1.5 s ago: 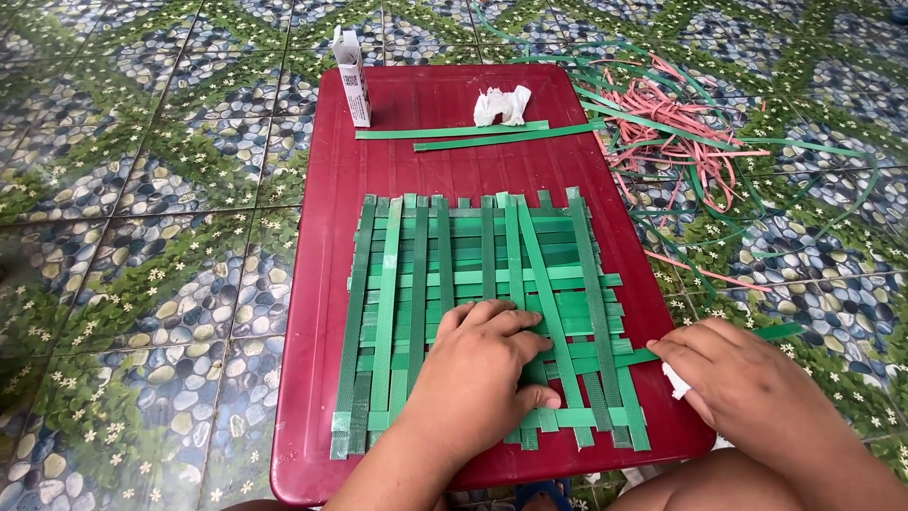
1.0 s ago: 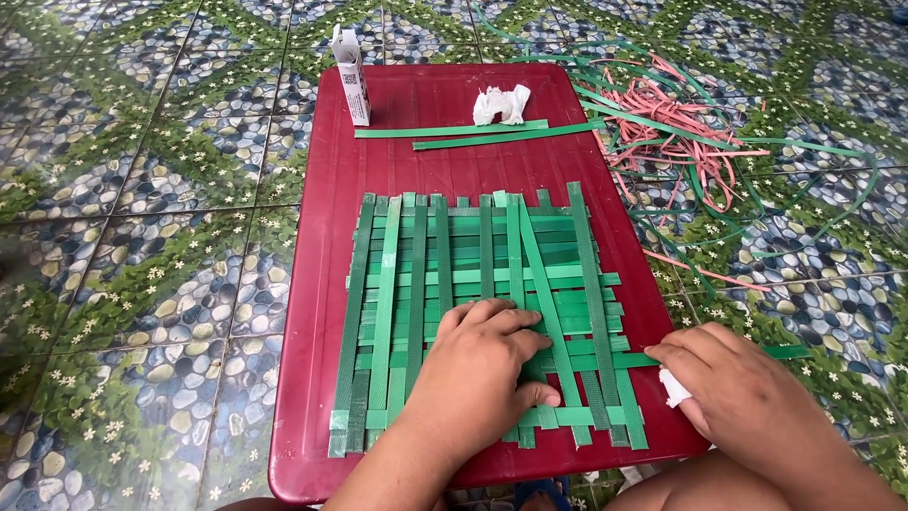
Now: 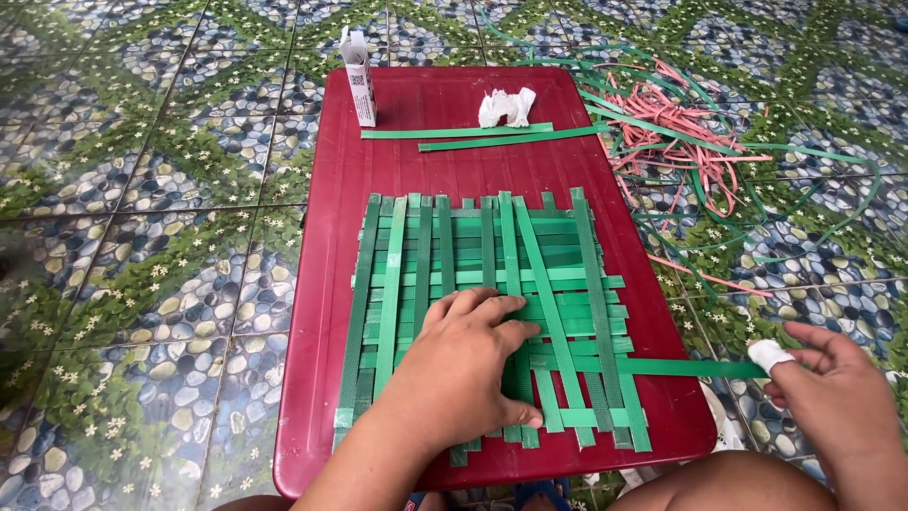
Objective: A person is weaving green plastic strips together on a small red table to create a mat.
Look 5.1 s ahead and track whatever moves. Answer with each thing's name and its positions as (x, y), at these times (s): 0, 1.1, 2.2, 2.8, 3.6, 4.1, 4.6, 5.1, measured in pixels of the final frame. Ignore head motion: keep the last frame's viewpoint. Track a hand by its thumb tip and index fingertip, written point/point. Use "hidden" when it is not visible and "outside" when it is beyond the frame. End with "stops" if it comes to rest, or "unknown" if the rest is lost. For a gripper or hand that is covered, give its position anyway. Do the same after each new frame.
long green plastic strip: (678, 368) (690, 354) (691, 355) (688, 352) (690, 354) (688, 354) (688, 355) (635, 359)
light green plastic strip: (514, 291) (514, 291) (514, 291) (514, 291) (524, 314) (519, 321) (521, 316) (515, 323)
left hand: (538, 430)/(536, 326) (538, 429)/(536, 329) (538, 462)/(536, 312) (516, 227)/(508, 182) (517, 199)/(506, 169) (517, 205)/(515, 182) (517, 180)/(518, 164) (504, 187)/(500, 169)
right hand: (775, 364)/(787, 327) (777, 345)/(758, 332) (778, 345)/(757, 336) (775, 344)/(751, 334) (776, 345)/(749, 333) (774, 343)/(749, 334) (773, 343)/(747, 333) (739, 345)/(728, 352)

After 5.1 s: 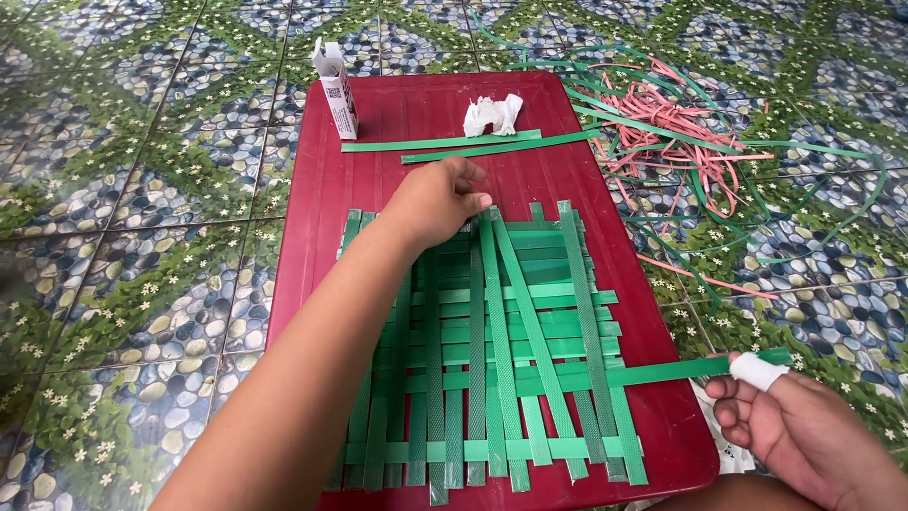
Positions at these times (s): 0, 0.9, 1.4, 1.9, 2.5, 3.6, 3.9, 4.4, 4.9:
long green plastic strip: (631, 376) (620, 375) (621, 374) (622, 373) (621, 374) (592, 380) stops
light green plastic strip: (535, 338) (532, 339) (529, 338) (518, 345) (516, 342) (516, 342) (508, 335) (497, 340) (475, 337)
dark green plastic strip: (477, 341) (477, 341) (472, 341) (468, 344) (463, 343) stops
left hand: (486, 201)/(482, 182) (478, 256)/(489, 197) (475, 257)/(480, 201) (469, 242)/(477, 200) (465, 236)/(473, 196) (395, 300)/(385, 267) (408, 370)/(412, 303) (448, 424)/(463, 348) (453, 418)/(463, 349)
right hand: (740, 362)/(729, 369) (739, 369)/(719, 363) (740, 372)/(721, 361) (734, 374)/(713, 363) (743, 363)/(726, 362) (589, 421)/(526, 377) (580, 430)/(521, 370) (561, 417)/(528, 364) (555, 402)/(525, 380)

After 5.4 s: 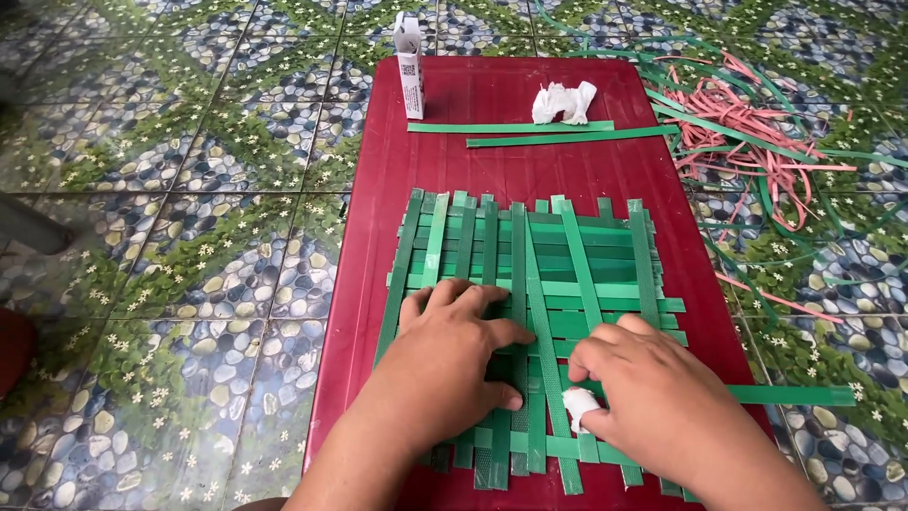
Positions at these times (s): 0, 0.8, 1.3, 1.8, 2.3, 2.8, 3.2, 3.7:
long green plastic strip: (674, 393) (674, 393) (674, 393) (674, 393) (663, 386) (615, 383) stops
light green plastic strip: (545, 346) (536, 349) (538, 349) (564, 341) stops
left hand: (515, 407)/(528, 342) (495, 411)/(507, 325) (490, 407)/(521, 332) (494, 408)/(518, 332) (491, 408)/(513, 321) (491, 411)/(510, 320) (500, 432)/(505, 305) (502, 437)/(507, 316)
right hand: (593, 410)/(585, 386) (582, 408)/(575, 385) (585, 408)/(537, 368) (608, 387)/(579, 338) (824, 355)/(830, 356) (774, 371)/(747, 362) (772, 381)/(750, 377) (755, 375)/(763, 382)

